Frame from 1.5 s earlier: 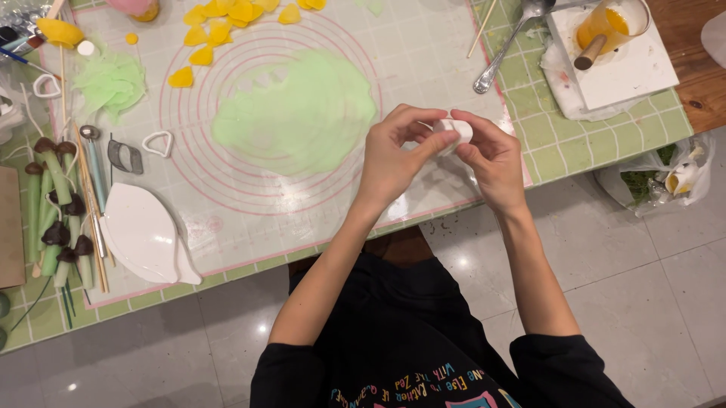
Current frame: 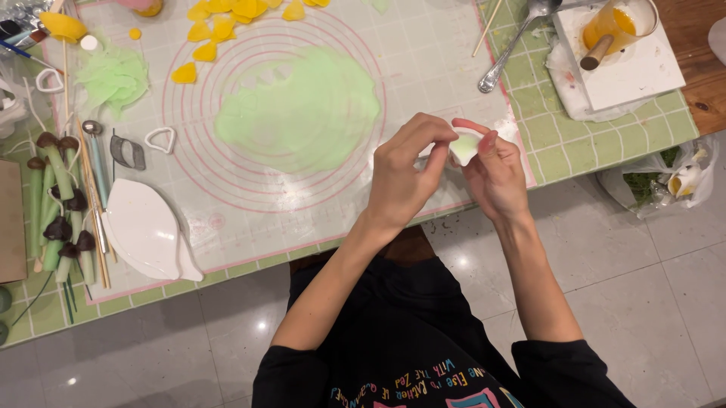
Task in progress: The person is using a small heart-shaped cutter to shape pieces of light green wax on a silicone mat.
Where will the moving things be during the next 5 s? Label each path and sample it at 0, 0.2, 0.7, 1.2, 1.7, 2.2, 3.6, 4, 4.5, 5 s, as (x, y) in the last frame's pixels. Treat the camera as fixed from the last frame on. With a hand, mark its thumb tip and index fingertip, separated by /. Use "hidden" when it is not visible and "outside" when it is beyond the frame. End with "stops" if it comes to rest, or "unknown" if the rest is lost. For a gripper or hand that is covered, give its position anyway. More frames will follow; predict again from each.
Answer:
small white heart-shaped cutter: hidden hidden hidden hidden hidden hidden (377, 190) (377, 190) (378, 194) (218, 83)
white concave petal mold half: (465, 145) (467, 145) (450, 144) (452, 151) (461, 148) (460, 153) (468, 150) (490, 152) (464, 121) (415, 101)
small light green wax petal: (464, 146) (467, 147) (448, 146) (449, 150) (458, 148) (456, 152) (387, 52) hidden hidden hidden
left hand: (443, 144)/(449, 135) (438, 141)/(442, 135) (431, 134)/(433, 133) (440, 141)/(450, 134) (451, 155)/(457, 129) (452, 155)/(447, 144) (385, 48)/(382, 46) (349, 5)/(341, 1) (385, 211)/(383, 186) (227, 92)/(215, 70)
right hand: (491, 135)/(456, 125) (498, 137)/(463, 122) (496, 142)/(454, 118) (473, 140)/(444, 122) (486, 143)/(456, 130) (478, 149)/(457, 135) (442, 143)/(440, 139) (468, 137)/(464, 135) (445, 121)/(446, 96) (384, 93)/(385, 96)

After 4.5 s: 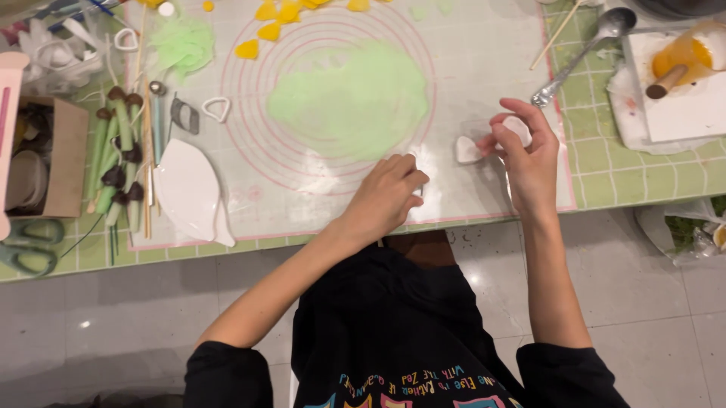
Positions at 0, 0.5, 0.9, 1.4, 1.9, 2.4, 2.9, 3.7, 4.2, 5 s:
small white heart-shaped cutter: (416, 190) (282, 59) (304, 77) (304, 79) (306, 80) stops
white concave petal mold half: (516, 130) (471, 104) (377, 70) (341, 68) hidden hidden hidden hidden hidden (343, 74)
left hand: (420, 208)/(423, 183) (289, 70)/(281, 46) (305, 88)/(302, 68) (304, 90)/(307, 64) (289, 88)/(297, 75) (300, 91)/(301, 91) (299, 87)/(301, 94) (309, 91)/(304, 77) (311, 93)/(305, 78) (309, 86)/(303, 80)
right hand: (497, 128)/(501, 103) (442, 91)/(441, 95) (347, 80)/(343, 70) (317, 80)/(314, 64) (315, 87)/(311, 71) (317, 93)/(316, 78) (318, 90)/(318, 81) (336, 71)/(316, 69) (337, 72)/(317, 68) (331, 80)/(313, 64)

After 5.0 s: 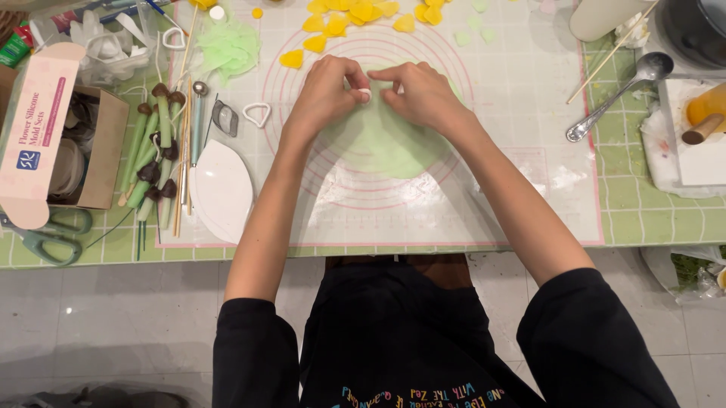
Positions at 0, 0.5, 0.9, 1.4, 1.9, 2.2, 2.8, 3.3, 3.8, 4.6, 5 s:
small white heart-shaped cutter: (364, 94) (363, 90) (385, 74) (440, 115) (451, 136) (445, 137) (437, 139) (434, 141) (450, 155) (458, 204) (458, 204)
white concave petal mold half: (400, 88) (401, 101) (429, 95) (464, 124) (503, 158) (497, 158) (490, 149) (490, 154) (518, 156) (489, 180) (493, 176)
small light green wax petal: hidden (363, 90) (385, 74) (440, 116) (441, 123) (443, 127) (445, 136) (443, 135) (483, 122) (493, 156) (499, 170)
left hand: (364, 96)/(359, 89) (360, 102)/(361, 86) (383, 75)/(380, 63) (439, 115)/(434, 111) (448, 135)/(452, 132) (445, 137)/(447, 136) (438, 138)/(429, 133) (436, 139)/(428, 134) (442, 142)/(444, 136) (486, 151)/(483, 152) (498, 171)/(482, 168)
right hand: (388, 93)/(372, 76) (386, 111)/(372, 91) (391, 91)/(390, 58) (445, 129)/(446, 101) (456, 147)/(456, 120) (451, 147)/(450, 123) (447, 144)/(444, 136) (452, 140)/(446, 140) (494, 130)/(480, 130) (508, 158)/(476, 152) (523, 153)/(485, 156)

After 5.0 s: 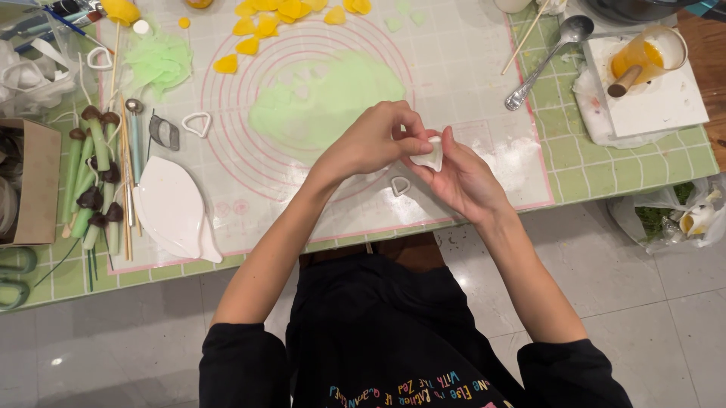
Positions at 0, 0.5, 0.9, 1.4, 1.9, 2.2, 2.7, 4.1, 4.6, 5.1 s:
white concave petal mold half: (429, 154) (432, 153) (439, 147) (455, 150) (512, 147) (499, 143) (498, 142) (489, 128) (475, 121) (467, 114)
white convex petal mold half: hidden hidden hidden hidden (453, 153) (473, 129) (498, 139) (486, 137) (473, 129) (465, 121)
small light green wax petal: (431, 147) (432, 151) (442, 149) (455, 147) (514, 145) (500, 142) hidden hidden hidden hidden
left hand: (429, 148)/(415, 148) (432, 150)/(415, 148) (436, 146)/(429, 142) (448, 144)/(445, 123) (455, 162)/(460, 137) (473, 158)/(475, 122) (502, 160)/(503, 121) (487, 148)/(479, 125) (472, 129)/(462, 119) (467, 123)/(459, 112)
right hand: (452, 127)/(417, 136) (452, 127)/(422, 133) (457, 126)/(429, 126) (473, 134)/(444, 128) (540, 136)/(513, 125) (527, 134)/(503, 122) (515, 135)/(504, 114) (494, 144)/(494, 108) (485, 134)/(473, 116) (476, 128)/(468, 113)

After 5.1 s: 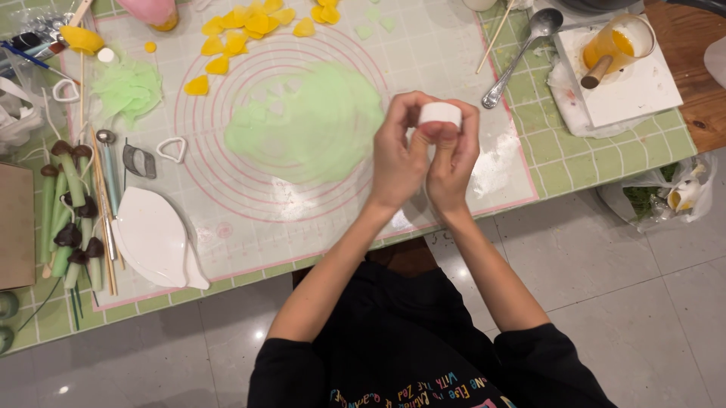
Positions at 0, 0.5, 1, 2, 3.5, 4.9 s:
white concave petal mold half: (440, 110) (457, 116) (466, 122) (476, 136) (446, 136) (459, 124)
white convex petal mold half: (439, 118) (444, 122) (445, 127) (436, 142) stops
small light green wax petal: hidden hidden (467, 121) (476, 135) (445, 140) (451, 123)
left hand: (440, 119)/(432, 109) (438, 114)/(425, 99) (446, 122)/(443, 110) (464, 143)/(460, 127) (426, 145)/(437, 130) (450, 144)/(448, 133)
right hand: (449, 124)/(442, 109) (457, 128)/(448, 94) (474, 127)/(458, 101) (500, 134)/(472, 114) (473, 132)/(454, 136) (476, 129)/(469, 139)

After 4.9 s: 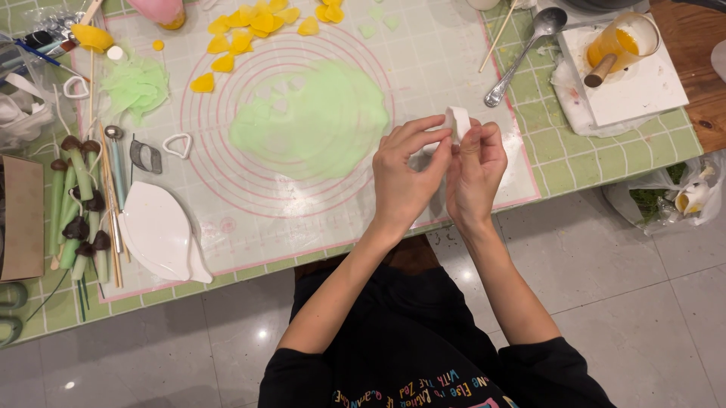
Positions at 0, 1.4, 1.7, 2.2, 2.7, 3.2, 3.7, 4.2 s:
white concave petal mold half: (458, 124) (471, 151) (471, 122) (473, 108) (458, 109) (443, 110) (480, 90) (479, 77)
small light green wax petal: (450, 122) (443, 116) (443, 89) (432, 81) (423, 85) (403, 77) (407, 34) outside
left hand: (449, 143)/(447, 132) (434, 127)/(438, 124) (438, 98)/(437, 100) (430, 82)/(429, 85) (420, 84)/(419, 75) (398, 76)/(399, 76) outside (404, 171)/(407, 153)
right hand: (475, 129)/(469, 139) (447, 131)/(447, 120) (444, 101)/(444, 94) (440, 90)/(433, 89) (427, 95)/(426, 105) (414, 99)/(416, 102) (477, 64)/(465, 80) (490, 56)/(477, 51)

